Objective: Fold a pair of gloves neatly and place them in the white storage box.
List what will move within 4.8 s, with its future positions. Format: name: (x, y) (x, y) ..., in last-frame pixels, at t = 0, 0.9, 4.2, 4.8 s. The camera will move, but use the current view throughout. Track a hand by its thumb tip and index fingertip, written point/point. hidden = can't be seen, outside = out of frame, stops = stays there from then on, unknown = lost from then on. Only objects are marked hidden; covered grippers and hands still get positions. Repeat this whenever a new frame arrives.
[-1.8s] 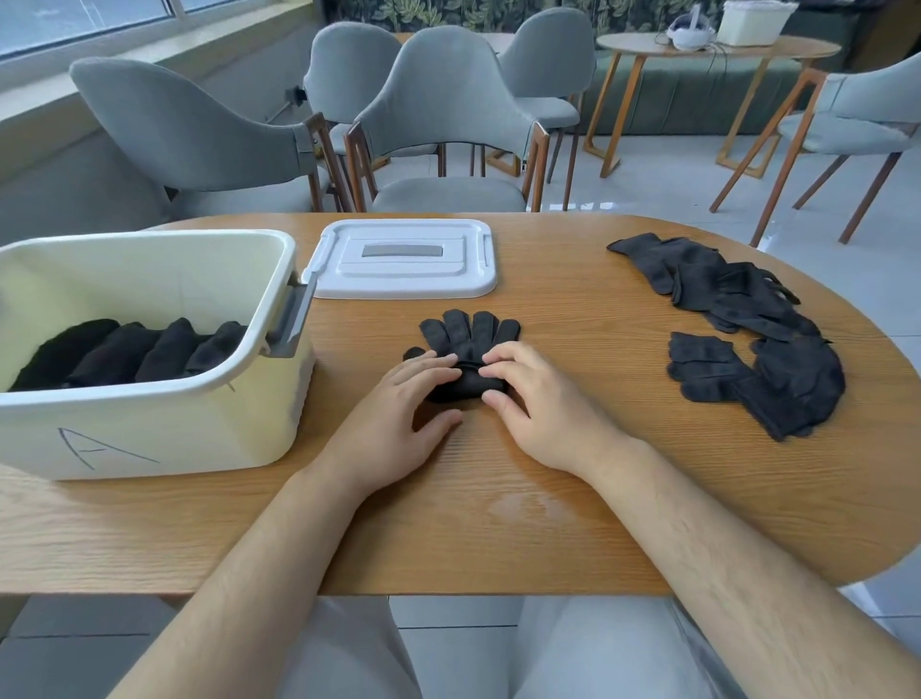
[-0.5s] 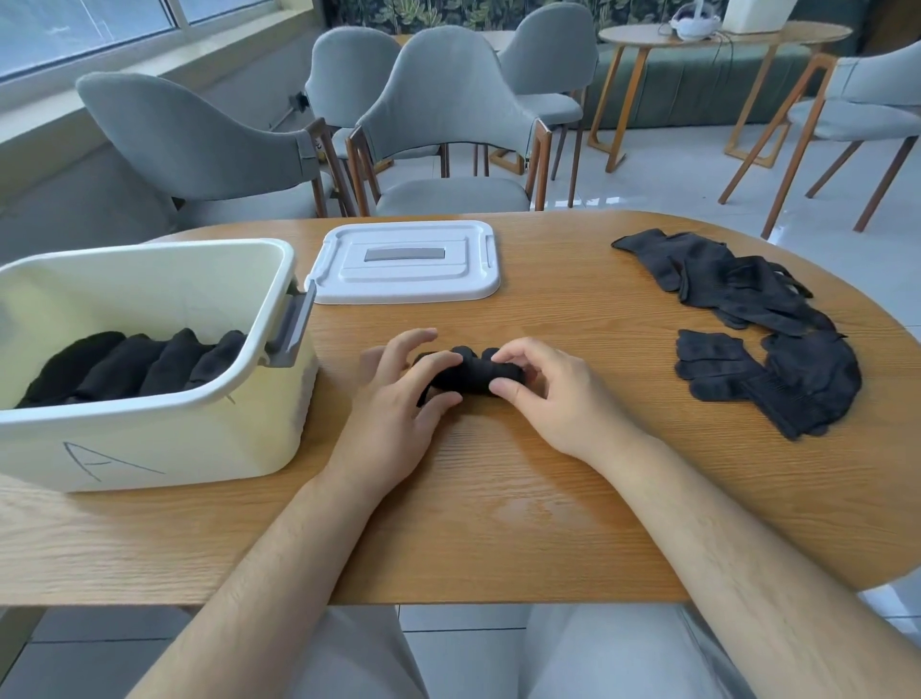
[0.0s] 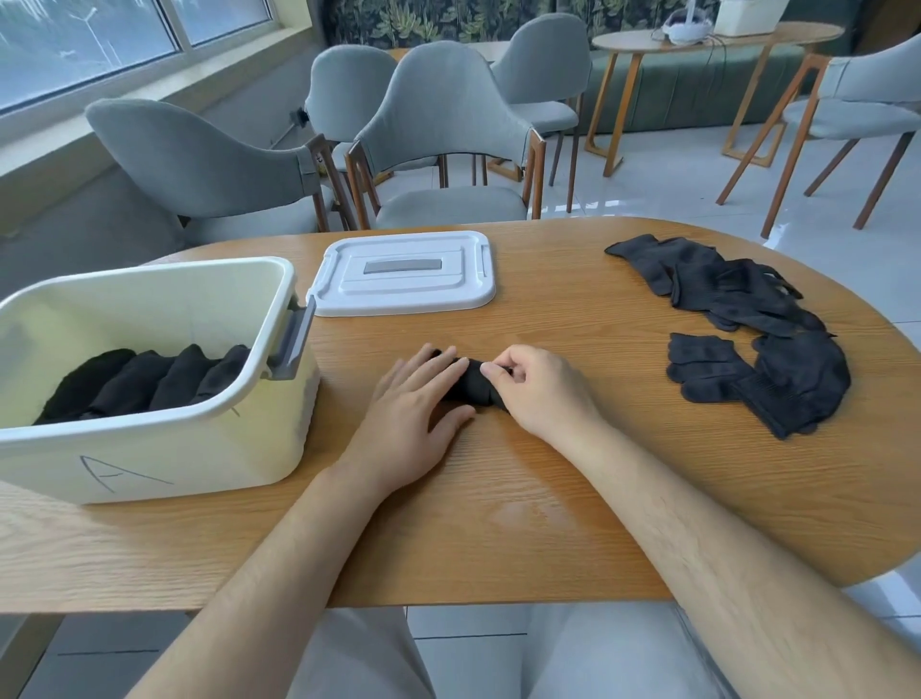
pair of black gloves: (472, 383) (431, 274) (246, 375) (256, 360)
left hand: (470, 407)/(466, 356) (416, 316)/(413, 284) (246, 362)/(221, 373) (484, 328)/(475, 347)
right hand: (489, 360)/(491, 376) (429, 286)/(426, 275) (228, 324)/(252, 306) (505, 318)/(506, 335)

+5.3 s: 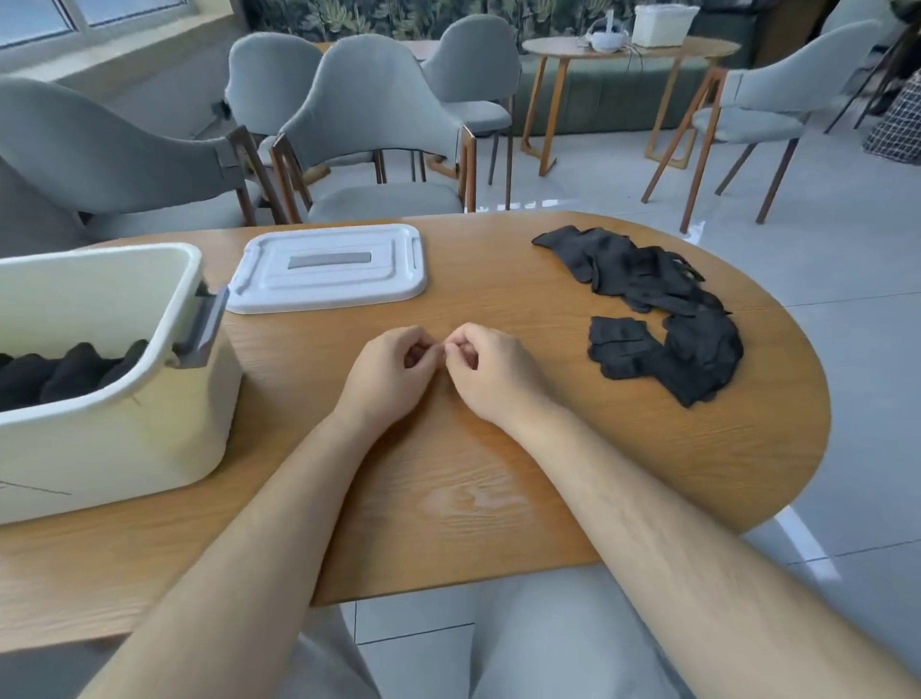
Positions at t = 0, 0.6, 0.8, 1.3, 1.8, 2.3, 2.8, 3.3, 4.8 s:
black glove: (626, 349) (566, 359) (456, 352) (394, 361) (367, 350) (384, 357) (390, 337) (360, 357) (389, 378)
left hand: (435, 348)/(435, 359) (422, 355)/(427, 364) (373, 352)/(385, 351) (394, 364)/(391, 352) (342, 319)/(359, 332) (388, 352)/(368, 346) (389, 337)/(397, 333) (374, 345)/(378, 334) (576, 368)/(590, 355)
right hand: (453, 344)/(447, 352) (504, 337)/(490, 340) (403, 363)/(391, 369) (428, 312)/(416, 302) (419, 356)/(436, 295) (404, 352)/(433, 298) (388, 361)/(428, 288) (401, 400)/(387, 404) (651, 364)/(671, 358)

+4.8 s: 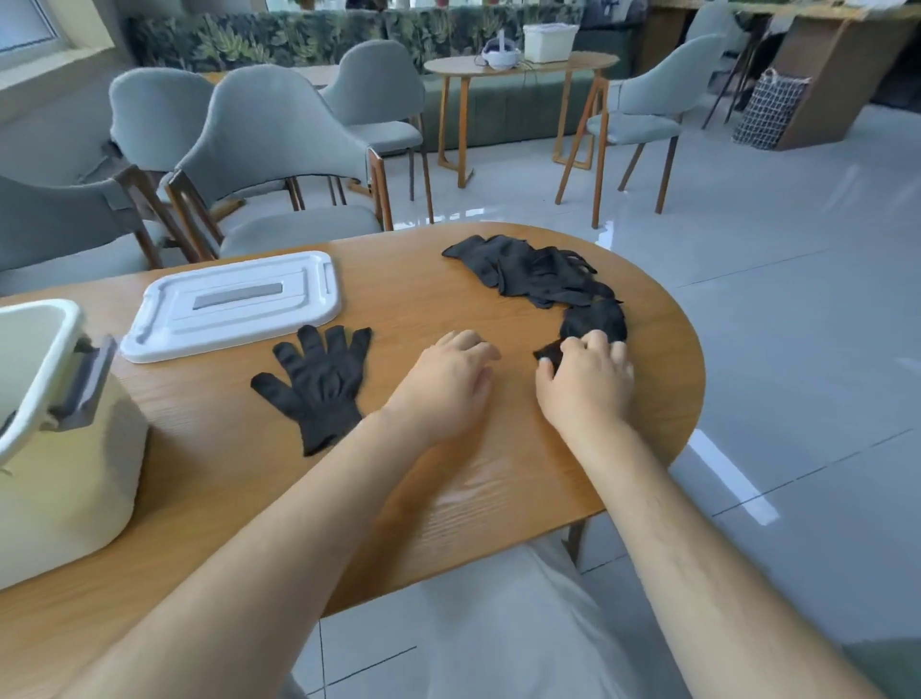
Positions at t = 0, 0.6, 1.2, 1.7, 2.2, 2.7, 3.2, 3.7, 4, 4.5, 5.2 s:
black glove: (587, 329) (419, 351) (292, 362) (320, 366) (345, 330) (288, 376) (282, 387) (270, 402) (283, 412) (285, 394) (275, 394)
left hand: (483, 367)/(496, 354) (430, 343)/(437, 360) (298, 364)/(285, 325) (299, 397)/(288, 372) (299, 408)/(299, 382) (304, 424)/(287, 395) (302, 449)/(277, 413) (304, 451)/(293, 436) (302, 449)/(287, 439) (305, 443)/(295, 452) (310, 448)/(294, 446)
right hand: (550, 354)/(569, 346) (432, 384)/(424, 374) (325, 360)/(348, 315) (350, 364)/(391, 295) (382, 313)/(427, 278) (325, 415)/(299, 408) (322, 432)/(303, 427) (269, 380)/(284, 385) (251, 380)/(260, 379) (274, 358)/(296, 346) (258, 357)/(267, 329)

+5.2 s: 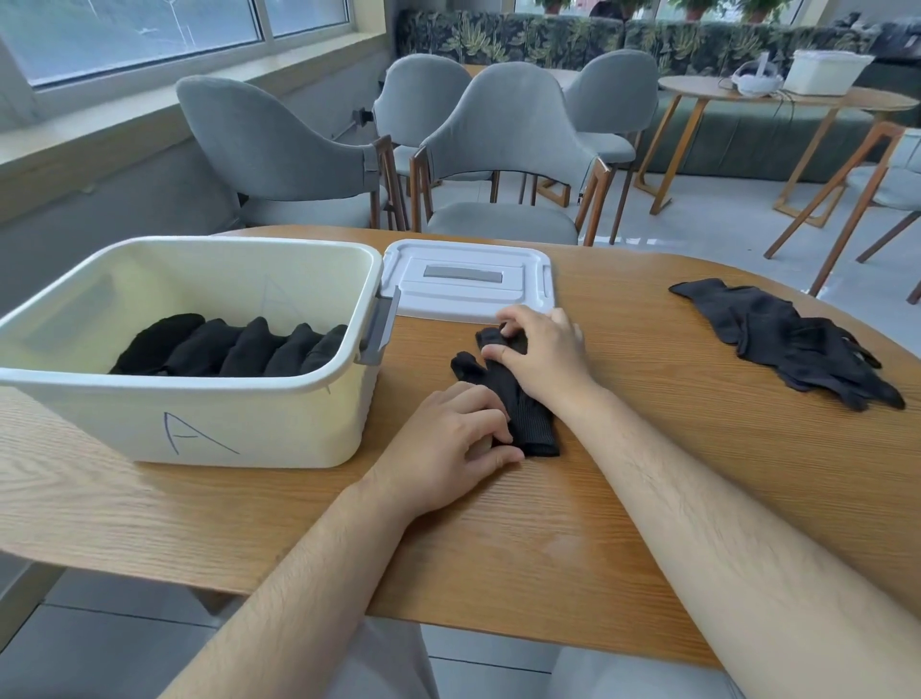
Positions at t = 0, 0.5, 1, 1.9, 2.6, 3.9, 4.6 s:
black glove: (514, 389) (521, 396) (514, 393) (514, 399) (516, 370) (513, 389) (513, 393)
left hand: (524, 453)/(504, 443) (531, 454)/(522, 429) (521, 439)/(520, 402) (538, 480)/(520, 430) (507, 428)/(502, 419) (520, 413)/(509, 416) (521, 413)/(511, 419)
right hand: (484, 342)/(496, 317) (524, 345)/(530, 344) (511, 328)/(521, 334) (585, 335)/(578, 380) (543, 344)/(525, 332) (509, 377)/(534, 362) (507, 377)/(512, 321)

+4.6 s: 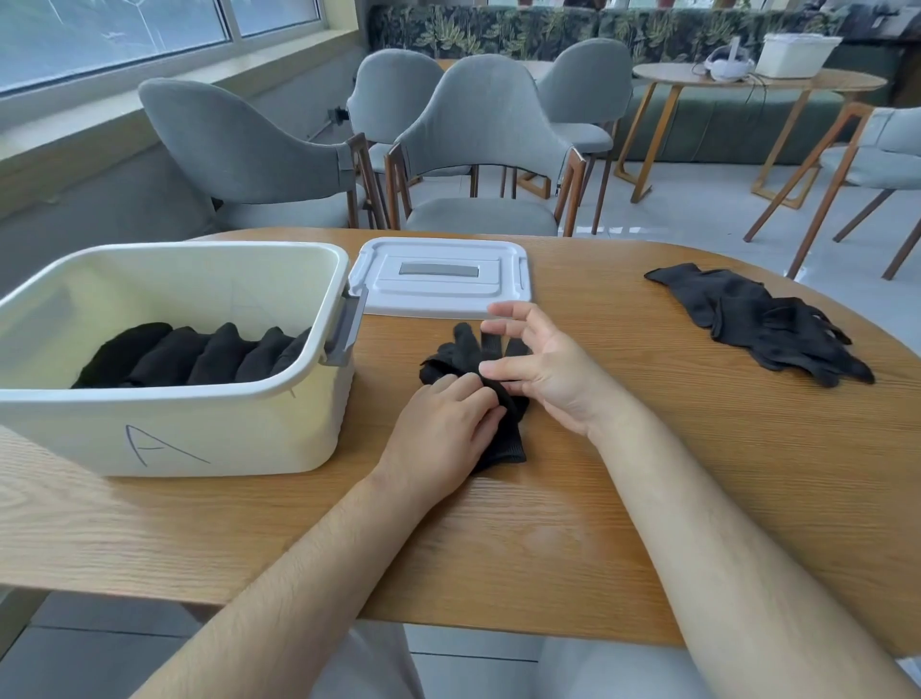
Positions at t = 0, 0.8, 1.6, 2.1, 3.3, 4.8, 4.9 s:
black glove: (495, 404) (495, 404) (495, 404) (495, 404) (495, 404) (522, 416) (524, 417)
black glove: (489, 386) (503, 387) (498, 375) (499, 368) (484, 385) (513, 395) (513, 396)
left hand: (498, 406)/(489, 412) (505, 410)/(492, 411) (522, 434)/(522, 410) (504, 412)/(505, 398) (515, 450)/(524, 436) (506, 451)/(498, 438) (506, 431)/(494, 426)
right hand: (482, 370)/(485, 314) (551, 320)/(571, 295) (513, 343)/(522, 347) (523, 324)/(528, 328) (477, 356)/(463, 329) (523, 465)/(525, 427) (532, 431)/(530, 416)

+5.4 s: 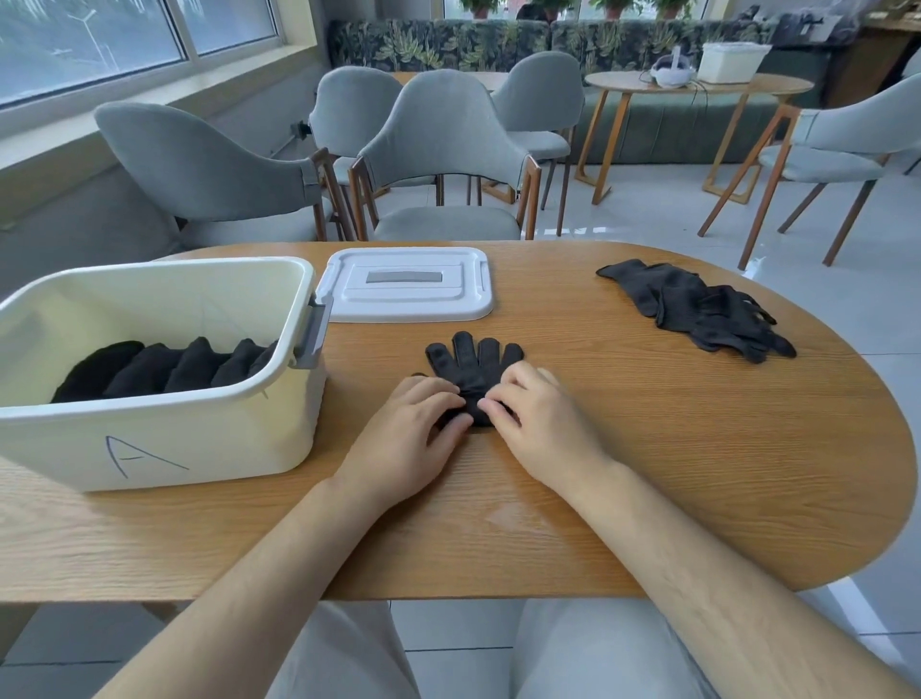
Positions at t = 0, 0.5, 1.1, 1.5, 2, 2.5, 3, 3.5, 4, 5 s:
black glove: (472, 386) (474, 396) (476, 394) (479, 395) (481, 384) (489, 364) (327, 251) (44, 286) (77, 346) (140, 370)
black glove: (473, 379) (474, 392) (478, 389) (480, 391) (482, 382) (489, 362) (334, 250) (65, 281) (88, 343) (149, 366)
left hand: (468, 421)/(463, 403) (468, 413)/(463, 398) (468, 425)/(469, 389) (460, 379)/(464, 377) (473, 405)/(471, 374) (472, 381)/(477, 355) (310, 288)/(326, 278) (36, 330)/(21, 305) (100, 406)/(77, 347) (132, 373)/(129, 384)
right hand: (483, 406)/(490, 403) (499, 398)/(495, 395) (489, 422)/(488, 387) (500, 378)/(496, 391) (498, 355)/(513, 384) (501, 378)/(489, 352) (349, 253)/(338, 240) (54, 284)/(56, 248) (85, 354)/(66, 335) (126, 359)/(126, 359)

